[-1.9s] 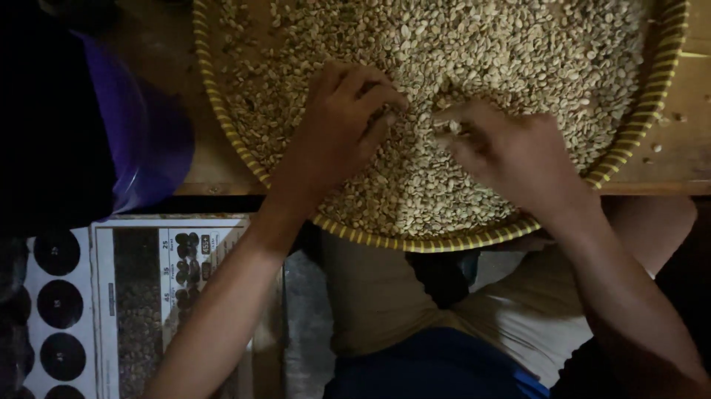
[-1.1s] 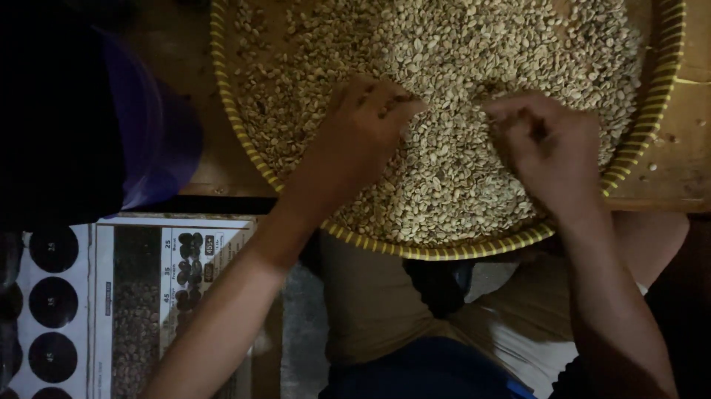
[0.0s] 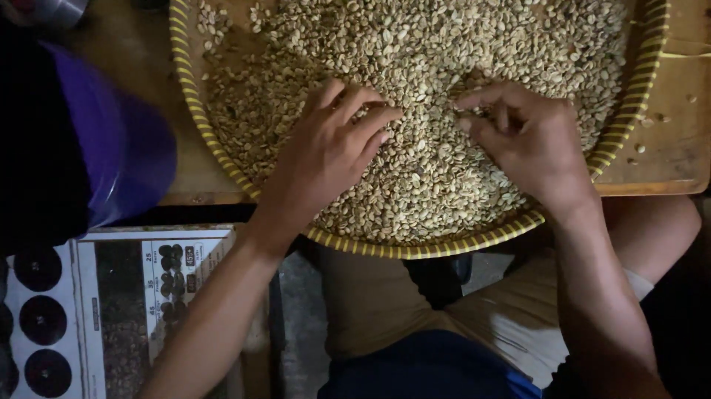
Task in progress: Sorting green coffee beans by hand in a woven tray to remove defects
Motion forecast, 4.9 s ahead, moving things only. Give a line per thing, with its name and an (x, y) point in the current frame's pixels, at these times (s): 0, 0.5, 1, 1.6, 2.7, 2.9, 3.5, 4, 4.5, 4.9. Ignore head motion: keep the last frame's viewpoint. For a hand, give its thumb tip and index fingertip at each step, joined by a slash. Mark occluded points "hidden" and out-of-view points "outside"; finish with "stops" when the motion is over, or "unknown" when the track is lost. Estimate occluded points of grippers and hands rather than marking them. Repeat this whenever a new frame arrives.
pile of green coffee beans: (422, 91) (423, 91) (422, 92) (419, 83) (432, 76) (435, 76) (438, 80) (439, 80) (439, 81) (442, 85)
left hand: (378, 133)/(395, 109) (397, 149)/(402, 116) (381, 139)/(402, 130) (369, 142)/(384, 131) (381, 136)/(395, 117) (385, 149)/(394, 150) (377, 137)/(386, 137) (372, 119)/(376, 121) (383, 112)/(385, 98) (401, 129)/(402, 119)
right hand: (467, 122)/(466, 106) (445, 151)/(442, 129) (444, 144)/(428, 131) (455, 142)/(423, 139) (474, 132)/(442, 117) (462, 148)/(434, 158) (473, 129)/(445, 126) (500, 111)/(477, 106) (496, 108)/(481, 98) (495, 113)/(472, 102)

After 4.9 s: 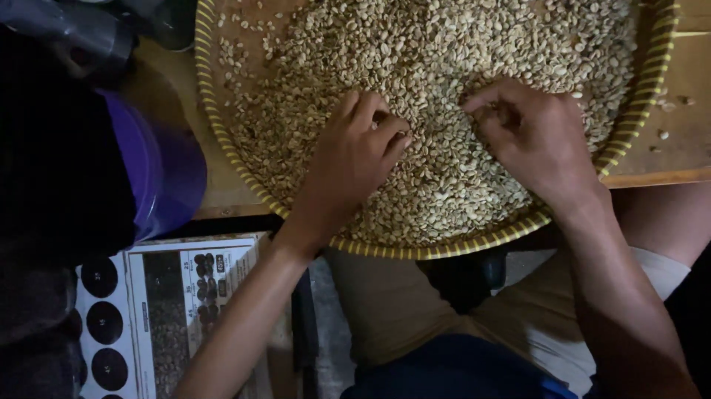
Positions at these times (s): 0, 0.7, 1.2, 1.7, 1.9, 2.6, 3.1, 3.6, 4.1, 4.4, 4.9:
pile of green coffee beans: (435, 93) (419, 96) (407, 97) (411, 95) (404, 95) (398, 98) (407, 93) (406, 94) (409, 95) (404, 94) (401, 97)
left hand: (398, 137)/(399, 128) (397, 118)/(393, 116) (385, 136)/(385, 135) (392, 141)/(387, 144) (380, 123)/(380, 121) (365, 108)/(372, 98) (357, 117)/(367, 127) (362, 123)/(375, 113) (345, 112)/(362, 99) (354, 113)/(364, 101) (328, 105)/(340, 92)
right hand: (490, 116)/(467, 107) (414, 143)/(421, 121) (432, 50)/(444, 85) (429, 69)/(424, 92) (427, 84)/(438, 115) (418, 73)/(430, 106) (448, 32)/(421, 30) (412, 115)/(404, 105) (417, 126)/(398, 112) (424, 110)/(405, 119) (393, 129)/(372, 129)

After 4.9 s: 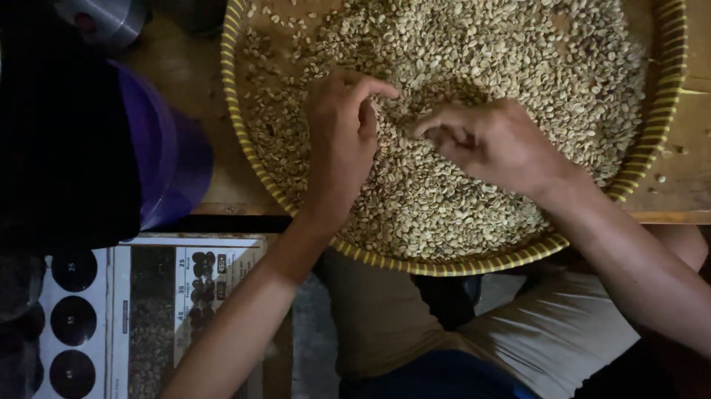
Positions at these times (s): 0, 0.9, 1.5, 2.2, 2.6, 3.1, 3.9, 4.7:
pile of green coffee beans: (451, 106) (452, 104) (454, 99) (456, 100) (456, 100) (458, 102) (461, 96) (462, 95)
left hand: (372, 105)/(390, 93) (394, 115)/(400, 107) (396, 114)/(408, 98) (410, 141)/(412, 140) (423, 155)/(442, 133) (422, 141)/(429, 119) (410, 139)/(428, 135) (409, 124)/(418, 106)
right hand: (437, 137)/(416, 134) (449, 139)/(426, 137) (476, 104)/(451, 109) (483, 104)/(456, 105) (481, 127)/(463, 130) (467, 159)/(450, 152) (516, 80)/(517, 118) (489, 102)/(466, 105)

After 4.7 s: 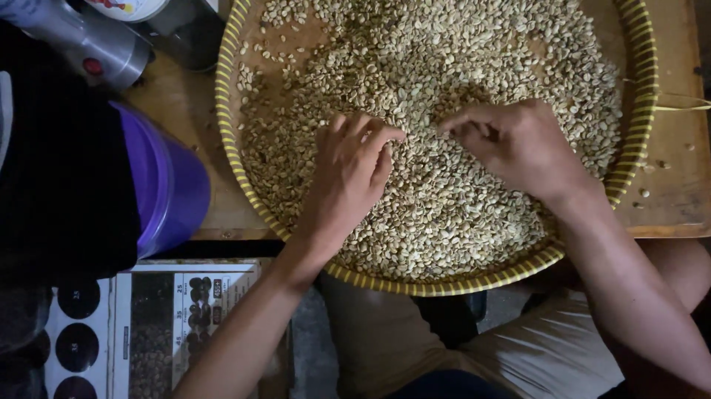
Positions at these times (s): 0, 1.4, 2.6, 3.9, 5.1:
pile of green coffee beans: (435, 124) (436, 130) (434, 126) (435, 127) (423, 138)
left hand: (388, 151)/(395, 135) (405, 157)/(395, 144) (386, 158)/(400, 151) (426, 167)/(395, 112) (379, 163)/(391, 148)
right hand: (461, 130)/(439, 134) (427, 164)/(423, 149) (466, 147)/(456, 138) (474, 146)/(467, 114) (451, 177)/(441, 168)

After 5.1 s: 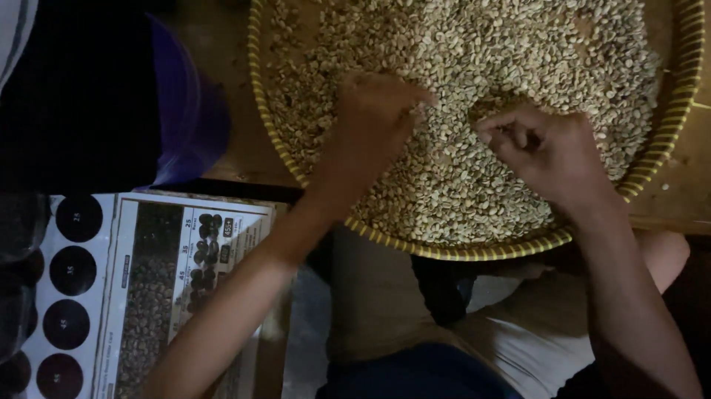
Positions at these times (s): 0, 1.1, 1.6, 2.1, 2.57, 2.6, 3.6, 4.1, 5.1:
left hand: (416, 116)/(433, 101) (411, 147)/(425, 141) (404, 165)/(428, 169) (402, 157)/(442, 132) (401, 147)/(425, 148) (401, 148)/(424, 148) (460, 139)/(461, 138) (452, 129)/(467, 118) (455, 149)/(482, 140)
right hand: (486, 141)/(478, 130) (463, 171)/(467, 140) (502, 144)/(501, 134) (507, 161)/(485, 157) (511, 154)/(485, 144) (515, 150)/(490, 138) (522, 145)/(519, 137) (526, 153)/(517, 139) (554, 141)/(538, 157)

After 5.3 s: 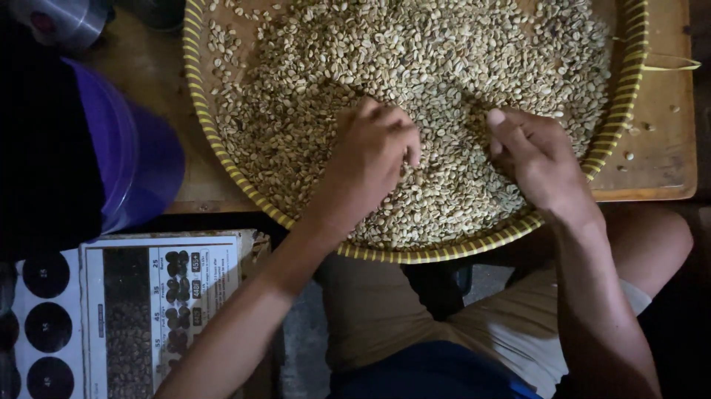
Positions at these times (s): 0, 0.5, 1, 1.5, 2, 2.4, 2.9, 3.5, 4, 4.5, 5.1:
left hand: (404, 151)/(410, 158) (379, 128)/(398, 112) (379, 123)/(397, 108) (384, 125)/(388, 118) (400, 141)/(396, 128) (408, 139)/(398, 124) (418, 129)/(411, 115) (413, 144)/(413, 130) (407, 140)/(408, 125) (396, 131)/(401, 123) (397, 136)/(397, 120)
right hand: (496, 117)/(497, 155) (500, 105)/(482, 108) (475, 121)/(454, 119) (481, 126)/(451, 133) (448, 131)/(436, 118) (450, 107)/(433, 107) (434, 128)/(430, 121) (515, 72)/(523, 95) (479, 82)/(452, 89) (463, 109)/(435, 112) (444, 130)/(434, 117)

